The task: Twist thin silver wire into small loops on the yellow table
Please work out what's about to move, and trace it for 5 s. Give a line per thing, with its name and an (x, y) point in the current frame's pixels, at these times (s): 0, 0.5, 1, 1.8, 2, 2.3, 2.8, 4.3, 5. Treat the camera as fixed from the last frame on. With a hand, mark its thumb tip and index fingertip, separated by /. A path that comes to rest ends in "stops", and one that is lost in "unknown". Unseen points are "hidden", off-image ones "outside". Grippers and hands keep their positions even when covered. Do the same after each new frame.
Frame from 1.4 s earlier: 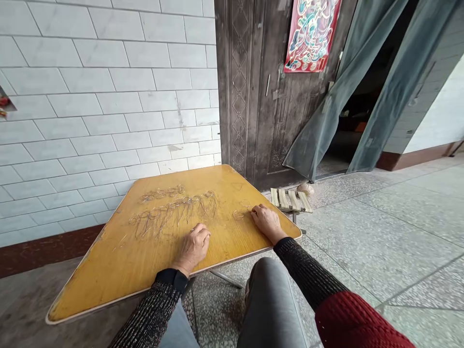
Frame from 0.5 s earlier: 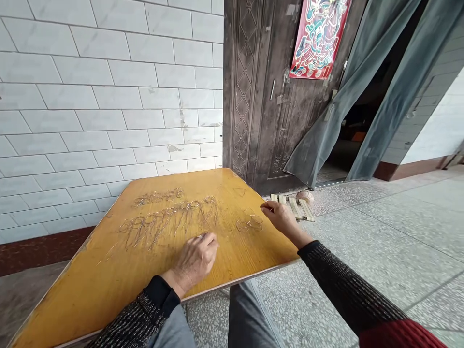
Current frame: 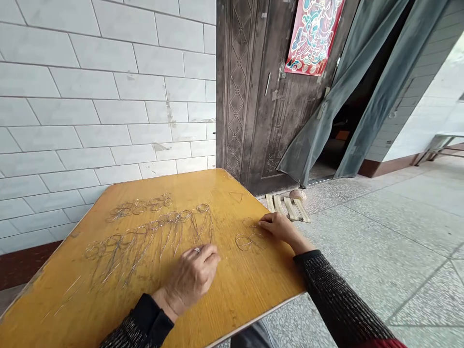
thin silver wire: (257, 230) (261, 214) (193, 241) (201, 245) (200, 247) (198, 246) (200, 248) (200, 255) (198, 258)
left hand: (213, 261)/(219, 263) (214, 262)/(222, 266) (182, 231)/(194, 233) (196, 238)/(198, 236) (194, 238)/(196, 238) (191, 236)/(194, 236) (197, 238)/(199, 241) (201, 252)/(199, 258) (200, 256)/(198, 261)
right hand: (261, 223)/(261, 228) (260, 210)/(259, 215) (199, 236)/(198, 243) (203, 239)/(204, 246) (202, 241)/(203, 249) (202, 240)/(204, 248) (200, 240)/(202, 248) (215, 218)/(216, 219) (215, 215)/(216, 222)

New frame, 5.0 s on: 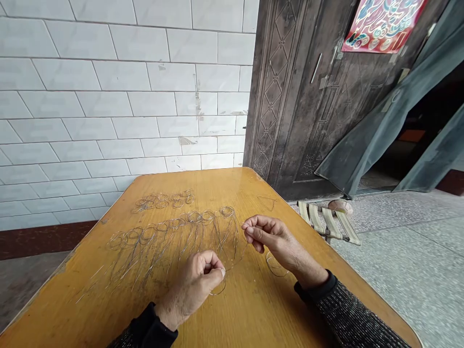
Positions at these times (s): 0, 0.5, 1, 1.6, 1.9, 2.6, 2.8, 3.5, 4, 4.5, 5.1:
thin silver wire: (221, 276) (225, 276) (227, 269) (228, 259) (228, 260) (228, 259) (228, 258) (228, 256) (229, 256) (226, 254) (226, 251)
left hand: (223, 273)/(220, 279) (225, 273)/(223, 280) (222, 272)/(222, 279) (218, 269)/(217, 278) (216, 270)/(216, 278) (216, 268)/(216, 278) (216, 267)/(216, 277) (217, 267)/(216, 276) (218, 271)/(218, 279) (212, 270)/(215, 277) (208, 269)/(214, 278)
right hand: (246, 227)/(245, 234) (250, 222)/(251, 224) (255, 218)/(258, 224) (254, 219)/(258, 221) (254, 219)/(259, 223) (257, 220)/(257, 211) (256, 219)/(255, 214) (254, 217)/(242, 223) (238, 234)/(238, 235) (229, 239)/(232, 252) (233, 238)/(234, 246)

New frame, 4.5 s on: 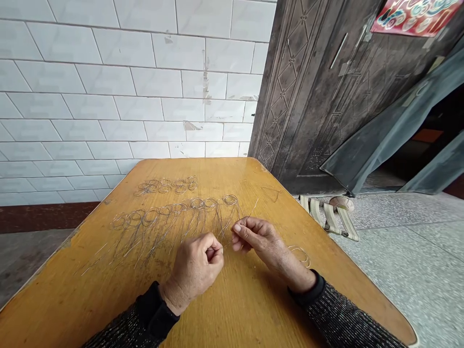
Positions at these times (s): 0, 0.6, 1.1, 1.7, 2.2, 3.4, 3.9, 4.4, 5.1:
left hand: (214, 254)/(216, 260) (210, 252)/(215, 261) (211, 254)/(216, 263) (218, 241)/(218, 249) (197, 217)/(210, 216) (213, 227)/(218, 230) (213, 231)/(219, 230) (213, 238)/(217, 242) (208, 222)/(213, 220)
right hand: (233, 225)/(235, 238) (236, 224)/(237, 232) (238, 226)/(238, 229) (245, 226)/(241, 216) (238, 234)/(233, 237) (228, 243)/(227, 250) (223, 240)/(228, 250) (225, 247)/(232, 256) (225, 239)/(229, 251)

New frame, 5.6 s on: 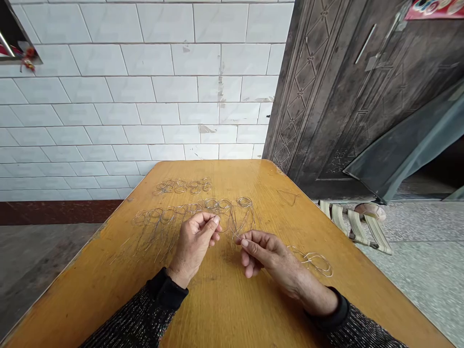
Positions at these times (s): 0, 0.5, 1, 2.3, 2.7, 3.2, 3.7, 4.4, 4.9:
thin silver wire: (233, 235) (249, 239) (249, 236) (237, 221) (244, 221) hidden hidden hidden hidden
thin silver wire: hidden hidden hidden (324, 261) (324, 261) (324, 261) (313, 256) (245, 233) (247, 242)
left hand: (220, 218)/(219, 226) (238, 236)/(239, 242) (255, 256)/(252, 264) (228, 228)/(232, 238) (240, 225)/(233, 231) (248, 243)/(240, 252) (248, 249)/(241, 259) (232, 220)/(238, 224) (241, 231)/(239, 228)
right hand: (239, 238)/(239, 249) (255, 221)/(253, 229) (254, 224)/(251, 232) (308, 192)/(300, 195) (308, 192)/(300, 193) (322, 249)/(311, 248) (326, 250)/(320, 256) (254, 228)/(252, 232) (252, 235)/(249, 239)

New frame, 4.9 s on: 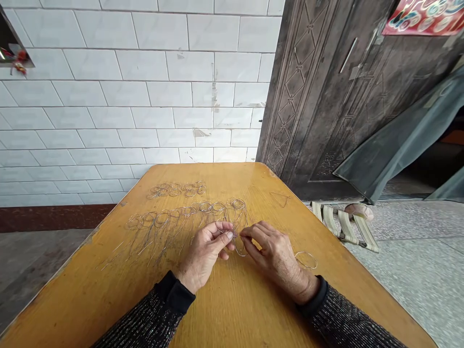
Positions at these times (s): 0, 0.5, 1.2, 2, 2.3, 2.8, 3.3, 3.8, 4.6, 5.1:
thin silver wire: (239, 244) (239, 243) (237, 239) (258, 246) (249, 240) (250, 248) (242, 227) (250, 258) (234, 252) (235, 242)
left hand: (234, 233)/(232, 230) (234, 232)/(233, 231) (233, 227)/(235, 232) (217, 225)/(226, 219) (212, 227)/(223, 232) (227, 247)/(235, 250) (236, 234)/(235, 237) (235, 230)/(237, 232) (234, 232)/(233, 235) (231, 228)/(229, 232)
right hand: (245, 237)/(242, 241) (244, 238)/(240, 240) (238, 239)/(237, 242) (252, 238)/(256, 243) (261, 242)/(262, 247) (260, 262)/(260, 263) (248, 227)/(240, 234) (243, 240)/(243, 260) (232, 265)/(244, 275) (241, 253)/(241, 255)

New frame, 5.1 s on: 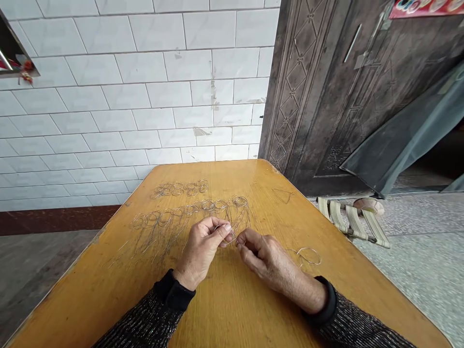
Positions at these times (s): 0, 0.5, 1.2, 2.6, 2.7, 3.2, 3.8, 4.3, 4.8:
thin silver wire: (235, 239) (236, 235) (234, 233) (230, 228) (231, 227) (230, 225) (229, 223) stops
left hand: (232, 225)/(230, 230) (231, 225)/(228, 228) (227, 223)/(225, 225) (215, 215)/(212, 216) (215, 215)/(213, 216) (211, 212)/(208, 213) (206, 210)/(203, 210) stops
right hand: (242, 250)/(242, 252) (239, 239)/(241, 245) (246, 240)/(236, 240) (249, 238)/(240, 236) (251, 236)/(242, 235) (250, 232)/(244, 240) (254, 234)/(244, 236) (255, 231)/(244, 230) (256, 228)/(245, 233)

